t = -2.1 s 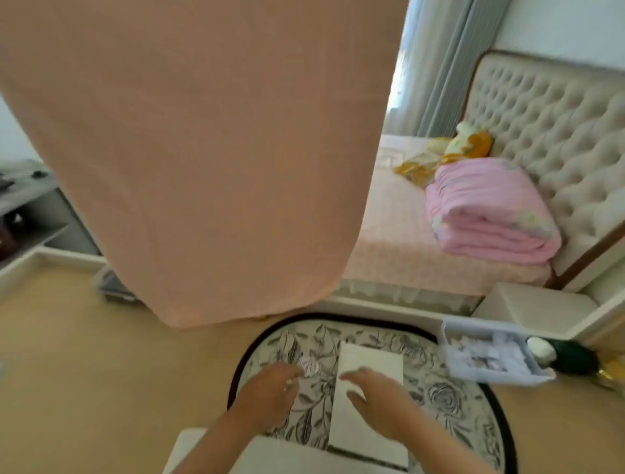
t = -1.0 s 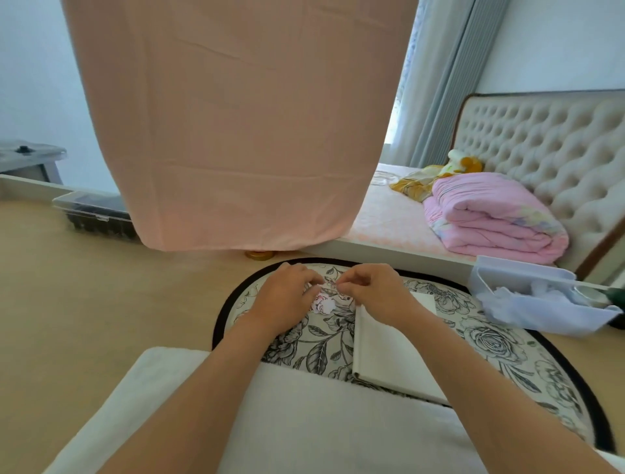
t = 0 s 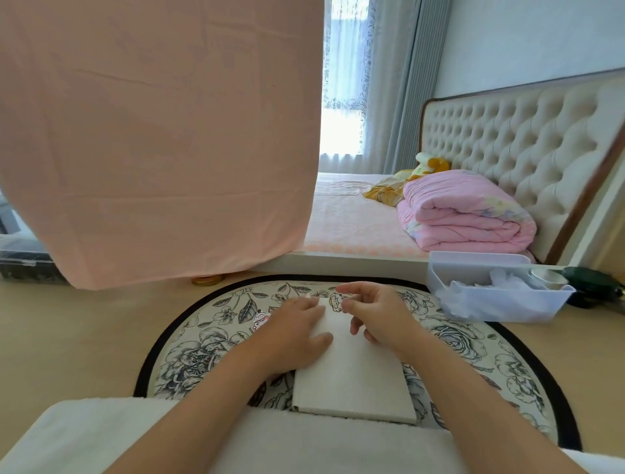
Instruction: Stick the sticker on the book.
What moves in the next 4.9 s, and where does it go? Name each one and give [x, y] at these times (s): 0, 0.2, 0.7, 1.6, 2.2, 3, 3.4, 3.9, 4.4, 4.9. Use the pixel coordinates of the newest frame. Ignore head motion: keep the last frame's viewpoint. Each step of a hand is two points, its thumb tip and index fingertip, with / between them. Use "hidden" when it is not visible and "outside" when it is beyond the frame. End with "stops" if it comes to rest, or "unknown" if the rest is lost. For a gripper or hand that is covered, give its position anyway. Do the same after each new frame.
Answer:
small cartoon sticker with dark outline: [336, 302] [332, 305] [324, 302] [323, 304] [324, 308] [316, 306] [319, 308] [325, 301] [325, 298] [327, 292]
left hand: [331, 330]/[324, 298] [332, 324]/[326, 297] [326, 300]/[326, 300] [323, 303]/[327, 311] [326, 304]/[328, 312] [316, 306]/[322, 314] [321, 309]/[324, 318] [324, 299]/[319, 298] [324, 297]/[325, 309] [322, 295]/[324, 304]
right hand: [344, 304]/[336, 290] [339, 306]/[334, 297] [333, 302]/[331, 304] [331, 299]/[330, 312] [331, 302]/[330, 311] [327, 303]/[326, 313] [329, 309]/[331, 319] [333, 296]/[330, 311] [328, 300]/[324, 306] [327, 296]/[324, 298]

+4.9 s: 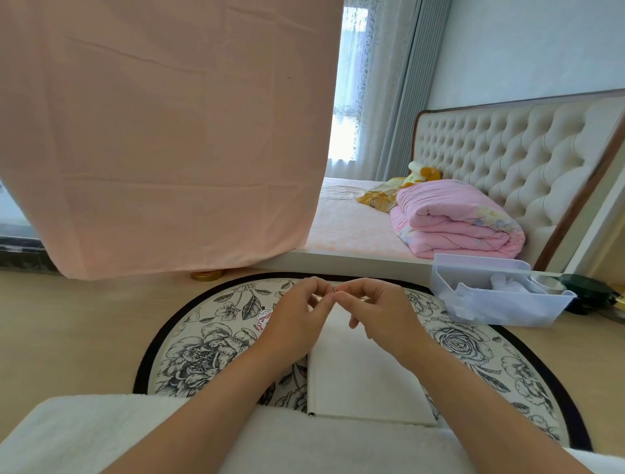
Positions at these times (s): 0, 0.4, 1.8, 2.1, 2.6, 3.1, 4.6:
small cartoon sticker with dark outline: [339, 288] [341, 283] [369, 284] [332, 283] [319, 282] [323, 291] [322, 304]
left hand: [333, 291]/[336, 300] [344, 288]/[346, 291] [356, 288]/[364, 300] [324, 268]/[332, 292] [314, 287]/[315, 299] [321, 292]/[319, 294] [321, 311]/[326, 311]
right hand: [339, 293]/[335, 294] [349, 285]/[344, 290] [368, 295]/[370, 283] [338, 282]/[339, 283] [327, 282]/[324, 290] [331, 286]/[331, 290] [325, 299]/[333, 285]

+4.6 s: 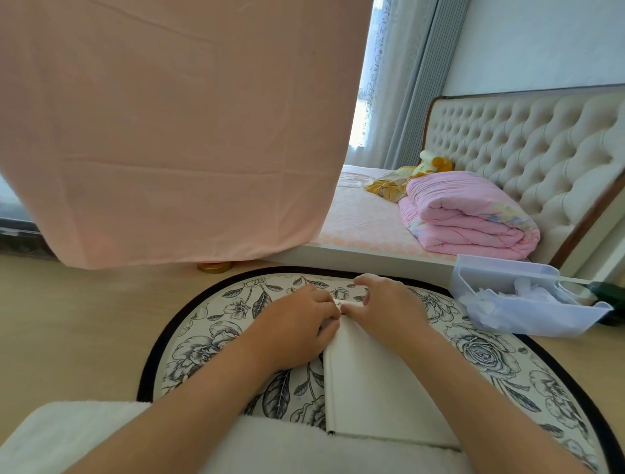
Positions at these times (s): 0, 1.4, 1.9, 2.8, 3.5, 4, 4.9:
small yellow and pink cartoon sticker: hidden hidden hidden [290, 318] [306, 303] [303, 296] [307, 303]
left hand: [339, 315]/[342, 314] [336, 324]/[343, 316] [334, 323]/[343, 314] [290, 322]/[293, 301] [297, 301]/[302, 290] [299, 298]/[299, 288] [307, 303]/[308, 307]
right hand: [341, 300]/[349, 285] [351, 324]/[340, 301] [353, 327]/[349, 319] [285, 324]/[293, 311] [314, 306]/[308, 304] [314, 296]/[310, 300] [310, 304]/[314, 307]

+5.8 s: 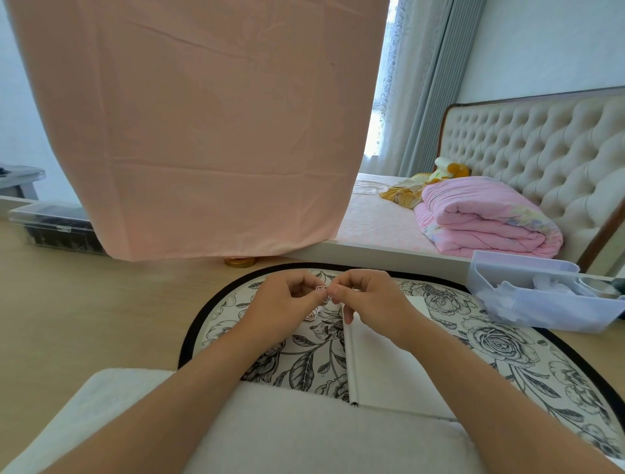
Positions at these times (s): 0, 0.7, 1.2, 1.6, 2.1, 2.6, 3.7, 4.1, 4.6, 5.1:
small yellow and pink cartoon sticker: [325, 290] [323, 291] [322, 289] [324, 291] [326, 289] [329, 286] [329, 279] [389, 275] [454, 281] [445, 280]
left hand: [329, 290]/[331, 292] [326, 294]/[328, 296] [324, 291]/[326, 292] [326, 291]/[327, 293] [328, 289]/[327, 284] [328, 282]/[331, 290] [326, 279]/[333, 283] [385, 274]/[389, 282] [445, 277]/[450, 289] [433, 280]/[442, 291]
right hand: [329, 288]/[327, 296] [331, 290]/[331, 297] [332, 289]/[329, 300] [332, 287]/[330, 297] [337, 287]/[330, 298] [332, 285]/[325, 292] [334, 276]/[332, 281] [396, 273]/[392, 278] [522, 265]/[517, 267] [460, 282]/[457, 270]

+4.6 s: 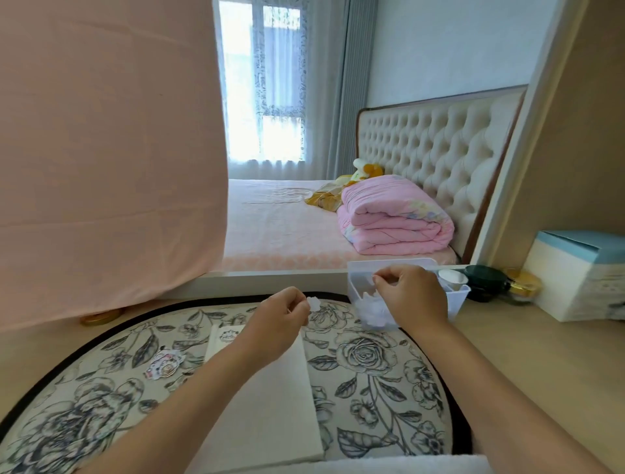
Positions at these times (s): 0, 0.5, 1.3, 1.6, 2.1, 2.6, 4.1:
small yellow and pink cartoon sticker: [312, 304] [304, 305] [241, 309] [238, 303] [255, 329] [250, 331] [249, 334]
left hand: [304, 301]/[309, 313] [293, 307]/[302, 317] [232, 311]/[236, 318] [232, 307]/[232, 316] [239, 343]/[242, 314] [242, 345]/[243, 316] [245, 349]/[253, 320]
right hand: [376, 276]/[374, 277] [313, 306]/[311, 294] [246, 310]/[247, 309] [242, 303]/[247, 299] [256, 323]/[263, 334] [249, 324]/[257, 334] [256, 355]/[252, 329]

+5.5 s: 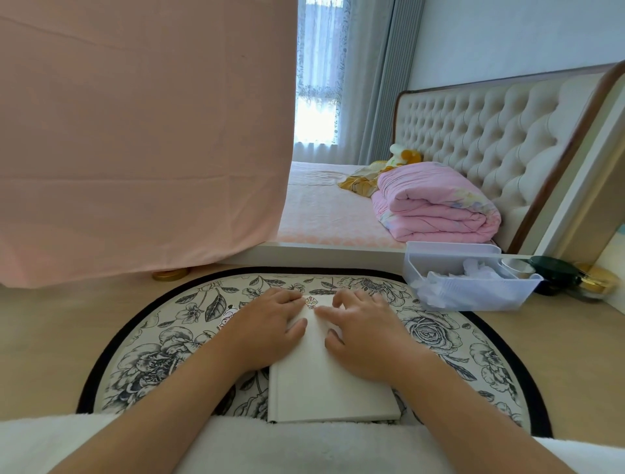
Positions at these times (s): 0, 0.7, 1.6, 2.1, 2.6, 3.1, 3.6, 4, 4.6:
small red and white cartoon sticker: hidden [236, 320] [239, 316] [242, 299] [278, 309] [309, 300] [305, 311] [296, 306] [298, 308]
left hand: [308, 316]/[309, 291] [230, 319]/[236, 303] [230, 319]/[232, 317] [245, 301]/[243, 293] [277, 303]/[277, 307] [308, 306]/[313, 313] [303, 309]/[305, 315] [296, 304]/[299, 318] [298, 305]/[299, 318]
right hand: [326, 326]/[314, 304] [235, 313]/[238, 300] [240, 312]/[243, 314] [248, 297]/[248, 297] [285, 303]/[280, 305] [312, 302]/[317, 310] [306, 309]/[307, 315] [304, 304]/[307, 316] [302, 302]/[303, 317]

